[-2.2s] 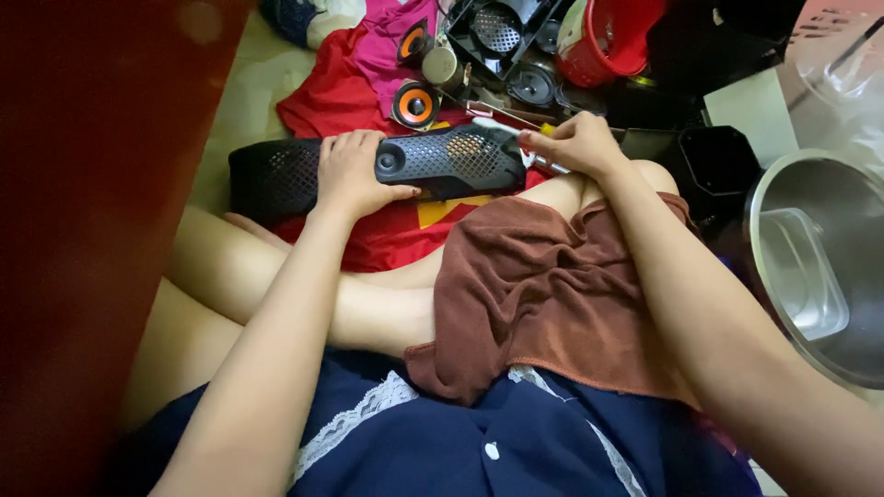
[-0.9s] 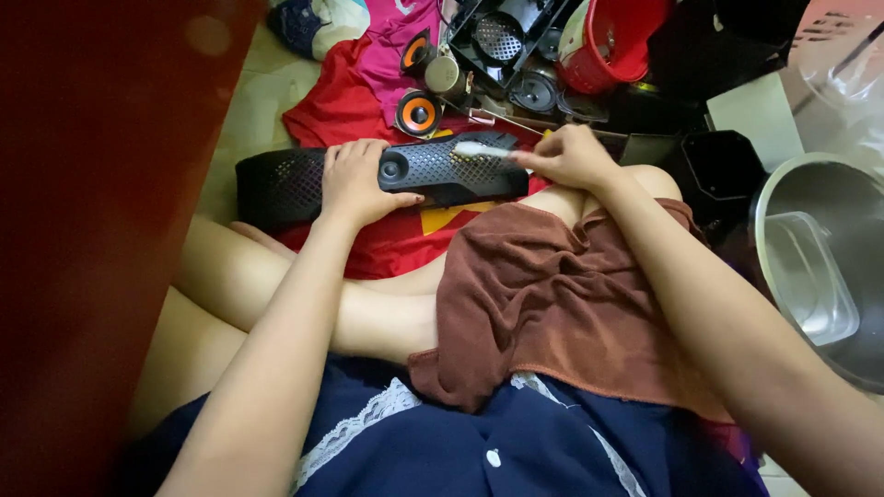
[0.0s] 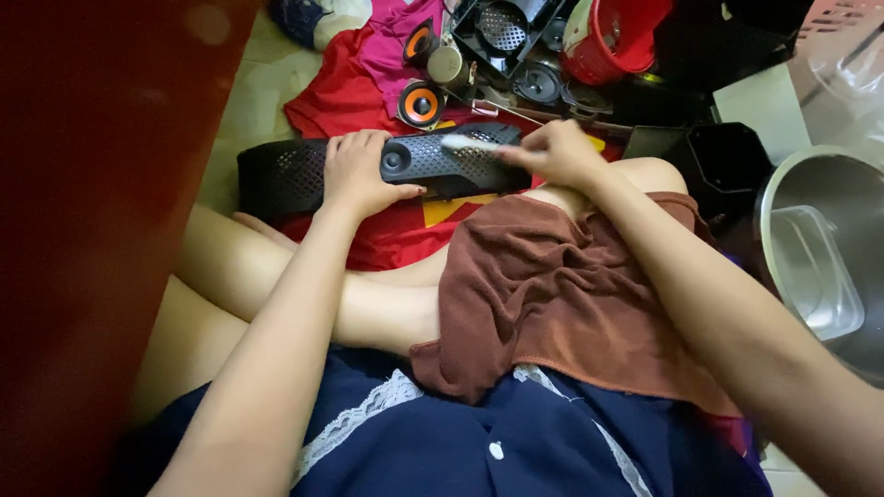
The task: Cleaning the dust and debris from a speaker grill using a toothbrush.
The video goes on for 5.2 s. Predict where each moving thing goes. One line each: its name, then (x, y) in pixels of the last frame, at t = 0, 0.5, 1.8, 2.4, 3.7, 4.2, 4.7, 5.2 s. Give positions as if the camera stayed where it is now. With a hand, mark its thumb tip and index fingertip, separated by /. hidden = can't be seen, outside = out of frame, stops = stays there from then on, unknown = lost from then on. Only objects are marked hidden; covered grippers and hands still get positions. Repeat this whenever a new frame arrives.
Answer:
white and teal toothbrush: (492, 148) (557, 124) (522, 138) (508, 145) (527, 163) (557, 127) stops
right hand: (501, 156)/(522, 169) (568, 117)/(587, 141) (529, 132)/(552, 140) (517, 138)/(544, 149) (538, 154)/(560, 154) (566, 117)/(606, 136) (562, 118)/(588, 136) (561, 121)/(581, 137)

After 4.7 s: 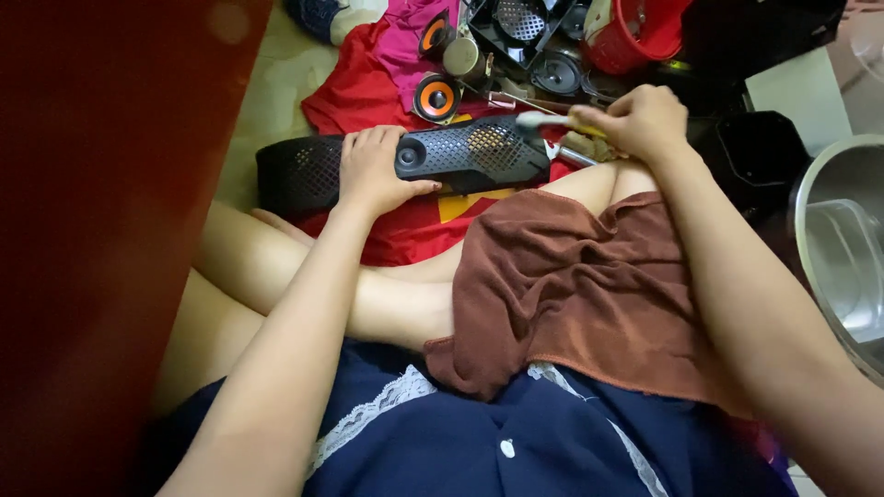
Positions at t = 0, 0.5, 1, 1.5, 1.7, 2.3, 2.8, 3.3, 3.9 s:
white and teal toothbrush: (565, 120) (563, 122) (551, 130) (558, 151) (556, 149) (562, 152) (560, 159) (556, 165) (567, 146)
right hand: (575, 113)/(602, 131) (574, 116)/(596, 132) (564, 124)/(578, 142) (565, 130)/(585, 151) (565, 132)/(586, 146) (573, 132)/(590, 143) (572, 136)/(587, 147) (567, 138)/(583, 148) (587, 124)/(598, 133)

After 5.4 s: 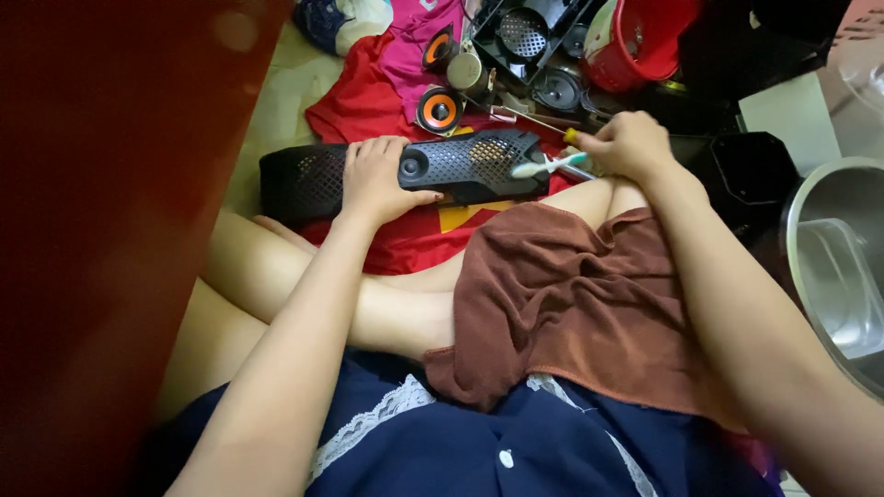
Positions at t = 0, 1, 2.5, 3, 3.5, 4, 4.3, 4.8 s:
white and teal toothbrush: (561, 162) (568, 160) (582, 153) (582, 157) (575, 169) (575, 168) (578, 157) (576, 155)
right hand: (576, 141)/(590, 152) (586, 138)/(600, 147) (608, 142)/(619, 147) (609, 144)/(619, 153) (599, 148)/(608, 152) (599, 147)/(606, 146) (604, 140)/(615, 144) (599, 138)/(611, 144)

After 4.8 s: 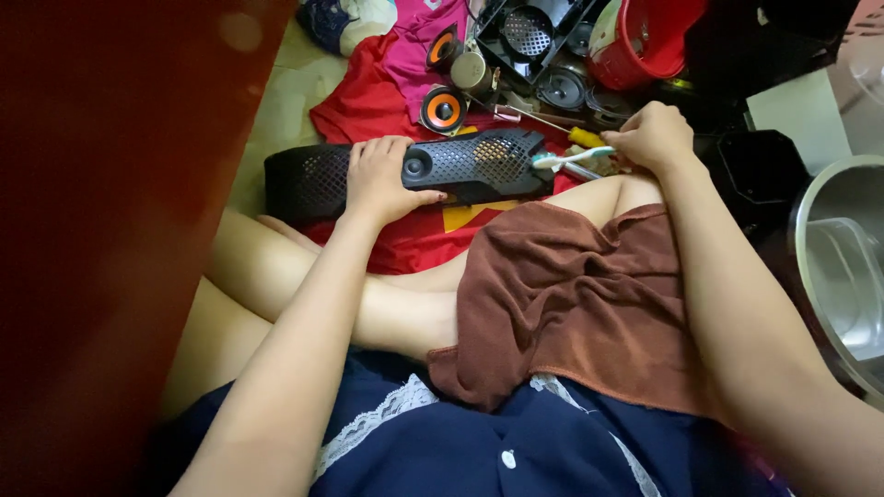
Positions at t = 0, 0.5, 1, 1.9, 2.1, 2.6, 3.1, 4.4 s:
white and teal toothbrush: (581, 156) (580, 155) (580, 149) (575, 161) (570, 162) (570, 163) (567, 165) (565, 170)
right hand: (604, 140)/(616, 145) (604, 138)/(615, 143) (609, 131)/(619, 137) (597, 143)/(608, 149) (589, 144)/(600, 150) (594, 145)/(600, 152) (589, 146)/(600, 149) (585, 148)/(593, 161)

